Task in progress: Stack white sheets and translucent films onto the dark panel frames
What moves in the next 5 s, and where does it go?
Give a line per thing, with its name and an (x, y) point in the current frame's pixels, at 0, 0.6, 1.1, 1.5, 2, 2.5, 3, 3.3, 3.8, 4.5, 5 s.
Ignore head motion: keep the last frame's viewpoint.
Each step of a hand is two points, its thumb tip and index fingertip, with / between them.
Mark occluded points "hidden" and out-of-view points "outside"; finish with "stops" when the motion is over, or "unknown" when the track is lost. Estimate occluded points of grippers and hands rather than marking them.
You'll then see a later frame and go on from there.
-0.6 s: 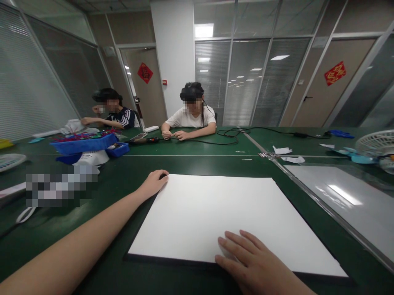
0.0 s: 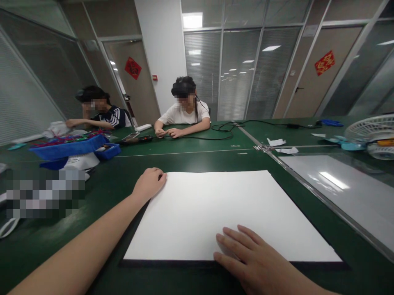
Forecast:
white sheet: (224, 210) (221, 212) (221, 211) (212, 210) (225, 218) (223, 212) stops
left hand: (168, 175)/(166, 178) (158, 173)/(166, 178) unknown
right hand: (235, 269)/(214, 257) (244, 270)/(213, 260) (241, 270)/(211, 258) (241, 257)/(219, 241) (234, 273)/(223, 255) (238, 263)/(219, 249) (252, 252)/(222, 238) (250, 256)/(221, 241) (247, 262)/(221, 245) stops

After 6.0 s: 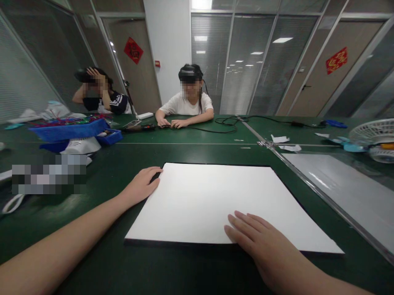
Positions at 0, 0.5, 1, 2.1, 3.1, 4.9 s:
left hand: (160, 179)/(162, 172) (158, 178)/(162, 172) (159, 179)/(162, 172) (200, 267)/(218, 248) (177, 257)/(206, 241) (160, 179)/(162, 172)
right hand: (257, 250)/(222, 230) (254, 245)/(225, 227) (244, 249)/(218, 233) (240, 255)/(218, 240) (244, 268)/(227, 262) (241, 276)/(217, 257)

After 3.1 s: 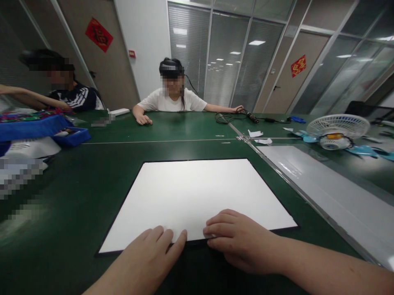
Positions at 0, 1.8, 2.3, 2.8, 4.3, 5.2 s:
clear acrylic panel: (315, 184) (315, 184) (315, 184) (330, 186) (258, 213) (192, 187)
left hand: (158, 258)/(188, 237) (138, 181)/(140, 173) (138, 180)/(140, 173) (138, 182)/(140, 174) (125, 164)/(148, 169) (125, 177)/(126, 177)
right hand: (223, 255)/(207, 252) (220, 263)/(198, 250) (297, 170)/(292, 165) (310, 177)/(319, 182) (279, 137)/(270, 145) (277, 159)/(268, 156)

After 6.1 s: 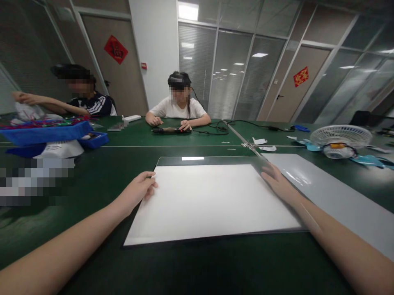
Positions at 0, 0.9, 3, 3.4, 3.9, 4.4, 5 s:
left hand: (156, 179)/(156, 175) (153, 184)/(153, 180) (169, 196)/(164, 179) (175, 208)/(187, 194) (176, 210)/(187, 196) (183, 245)/(204, 219) (185, 239)/(203, 219)
right hand: (263, 174)/(267, 162) (258, 172)/(259, 161) (258, 174)/(257, 162) stops

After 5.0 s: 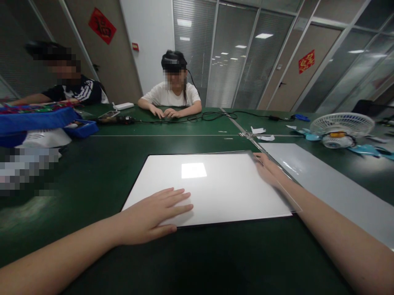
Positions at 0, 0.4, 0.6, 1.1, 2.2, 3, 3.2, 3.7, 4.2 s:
clear acrylic panel: (207, 183) (206, 181) (206, 181) (204, 180) (203, 180) (204, 180) (202, 179) (201, 182) (199, 183)
left hand: (174, 229)/(194, 208) (174, 229)/(195, 208) (175, 229)/(194, 208) (174, 221)/(189, 205) (172, 215)/(186, 202) (175, 217)/(186, 203) (176, 217)/(187, 203) (175, 219)/(188, 204) (177, 222)/(188, 208)

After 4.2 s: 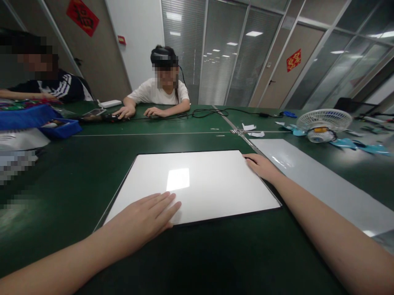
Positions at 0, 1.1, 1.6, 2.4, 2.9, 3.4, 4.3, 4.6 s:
left hand: (168, 222)/(179, 207) (167, 220)/(181, 208) (156, 232)/(176, 224) (141, 177)/(137, 164) (138, 178)/(136, 166) (142, 179)/(145, 166) (160, 236)/(184, 216) (159, 236)/(183, 216)

